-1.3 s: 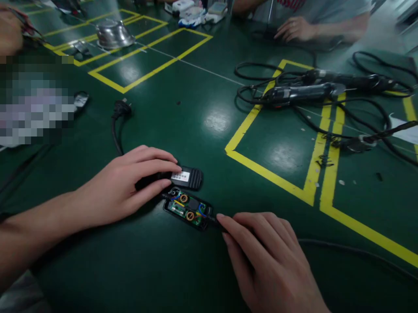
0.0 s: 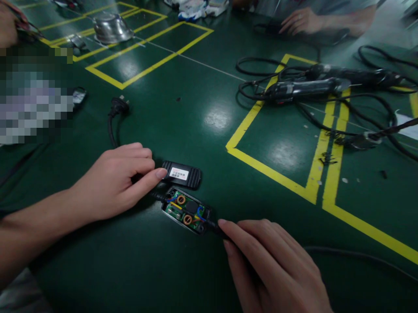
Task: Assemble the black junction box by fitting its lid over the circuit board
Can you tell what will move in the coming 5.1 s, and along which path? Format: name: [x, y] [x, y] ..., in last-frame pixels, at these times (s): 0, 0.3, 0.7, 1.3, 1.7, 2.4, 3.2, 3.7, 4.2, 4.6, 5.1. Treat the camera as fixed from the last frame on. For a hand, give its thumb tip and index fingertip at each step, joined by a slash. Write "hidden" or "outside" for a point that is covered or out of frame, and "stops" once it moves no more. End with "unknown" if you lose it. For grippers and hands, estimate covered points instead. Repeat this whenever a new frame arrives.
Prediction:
black ribbed junction box lid with white label: [180, 174] [182, 174] [175, 167] [179, 190] [175, 203] [178, 208] [181, 208] [167, 192] [182, 210] [185, 208] [184, 177]
left hand: [163, 170]/[143, 188] [167, 177]/[169, 166] [169, 179]/[175, 164] [165, 196]/[179, 185] [160, 205]/[179, 195] [163, 205]/[188, 206] [166, 209]/[187, 205] [153, 197]/[174, 188] [171, 213]/[186, 208] [174, 214]/[194, 209] [172, 187]/[183, 176]
right hand: [233, 240]/[218, 226] [231, 241]/[216, 224] [231, 239]/[217, 224] [232, 239]/[219, 226] [232, 238]/[219, 226] [231, 237]/[219, 226] [230, 238]/[218, 227] [231, 236]/[220, 225] [231, 232]/[219, 220] [233, 230]/[219, 219] [233, 229]/[219, 220]

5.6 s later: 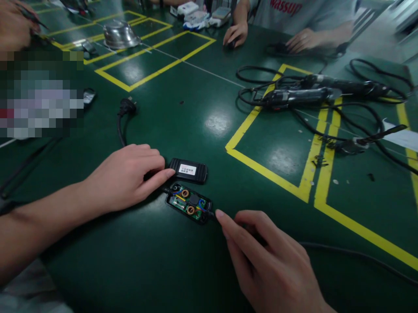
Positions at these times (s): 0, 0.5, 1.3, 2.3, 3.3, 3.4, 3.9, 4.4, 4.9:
black ribbed junction box lid with white label: [188, 170] [188, 170] [186, 175] [203, 203] [199, 192] [199, 192] [194, 200] [191, 201] [193, 161]
left hand: [173, 172]/[156, 181] [168, 171]/[150, 187] [175, 189]/[190, 175] [195, 213]/[209, 197] [191, 200]/[200, 195] [190, 201]/[200, 195] [184, 206]/[197, 201] [181, 208]/[195, 205] [185, 173]/[196, 157]
right hand: [233, 233]/[216, 214] [238, 237]/[219, 219] [234, 227]/[218, 213] [215, 229]/[217, 210] [231, 186]/[223, 184] [231, 186]/[223, 185] [230, 194]/[221, 198] [229, 196]/[221, 199] [228, 198]/[222, 204]

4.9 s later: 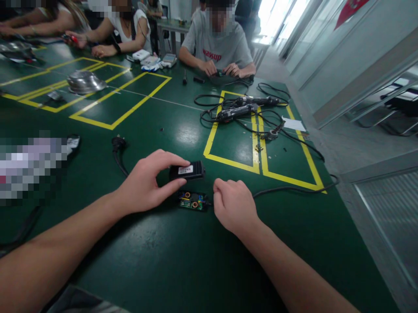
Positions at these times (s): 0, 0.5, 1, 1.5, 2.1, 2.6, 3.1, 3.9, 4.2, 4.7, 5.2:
black ribbed junction box lid with white label: [186, 170] [178, 165] [177, 165] [178, 169] [193, 198] [196, 201] [188, 179] [184, 176] [184, 176] [193, 183] [198, 200]
left hand: [183, 180]/[187, 168] [177, 177]/[165, 188] [177, 183]/[161, 196] [180, 175]/[186, 164] [192, 205]/[204, 197] [195, 207]/[206, 198] [191, 186]/[198, 175] [187, 184]/[171, 193] [187, 184]/[173, 190] [192, 191]/[198, 175] [196, 207]/[205, 195]
right hand: [216, 192]/[214, 198] [207, 185]/[218, 204] [209, 186]/[221, 205] [215, 182]/[217, 199] [215, 182]/[216, 198] [214, 183]/[215, 198] [214, 182]/[216, 200] [212, 183]/[218, 202] [210, 184]/[218, 203] [217, 179]/[220, 195] [218, 179]/[219, 191]

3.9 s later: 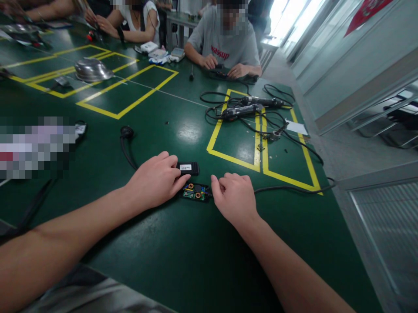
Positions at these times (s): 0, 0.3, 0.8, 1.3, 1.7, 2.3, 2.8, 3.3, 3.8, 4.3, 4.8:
black ribbed junction box lid with white label: [186, 169] [186, 169] [196, 175] [199, 192] stops
left hand: [189, 177]/[172, 184] [189, 177]/[174, 181] [194, 182]/[201, 168] [196, 198]/[206, 188] [194, 199]/[201, 185] [194, 199]/[202, 186] [195, 198]/[201, 186] [194, 199]/[202, 188] [194, 199]/[202, 187] [194, 199]/[200, 185] [194, 200]/[199, 185]
right hand: [213, 177]/[217, 196] [211, 179]/[218, 198] [218, 174]/[220, 190] [219, 174]/[219, 186] [216, 175]/[219, 187] [214, 176]/[221, 191] [214, 177]/[221, 191] stops

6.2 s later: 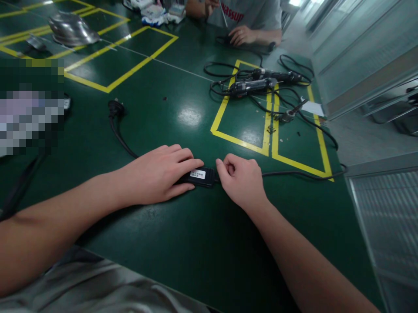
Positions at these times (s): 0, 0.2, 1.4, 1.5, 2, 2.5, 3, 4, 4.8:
black ribbed junction box lid with white label: [199, 175] [198, 175] [199, 176] [199, 176] [199, 176] [199, 175] [199, 175] [198, 176] [188, 151]
left hand: [191, 185]/[200, 168] [191, 185]/[199, 168] [190, 185]/[200, 169] [190, 185]/[200, 170] [190, 184]/[200, 168] [189, 185]/[199, 168] [189, 185]/[201, 168] [190, 185]/[199, 169] [185, 158]/[190, 144]
right hand: [218, 161]/[228, 175] [218, 161]/[228, 176] [218, 161]/[228, 176] [218, 161]/[228, 176] [218, 161]/[229, 176] [218, 161]/[229, 176] [218, 161]/[229, 176] [218, 161]/[229, 175] [200, 180]/[213, 182]

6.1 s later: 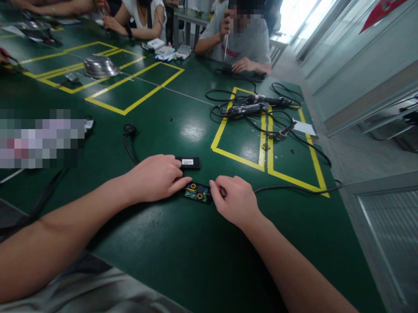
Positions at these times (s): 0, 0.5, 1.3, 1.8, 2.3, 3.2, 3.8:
black ribbed junction box lid with white label: [188, 163] [189, 163] [199, 189] [193, 167] [193, 166] [199, 169] [198, 186]
left hand: [189, 179]/[172, 186] [188, 170]/[193, 160] [194, 196]/[206, 186] [191, 170]/[194, 158] [191, 169]/[175, 176] [195, 178]/[203, 164] [192, 194]/[202, 186]
right hand: [212, 182]/[220, 198] [216, 178]/[220, 193] [216, 177]/[216, 188] [215, 179]/[221, 198] [213, 179]/[223, 198] [219, 174]/[217, 188] [216, 175]/[216, 190]

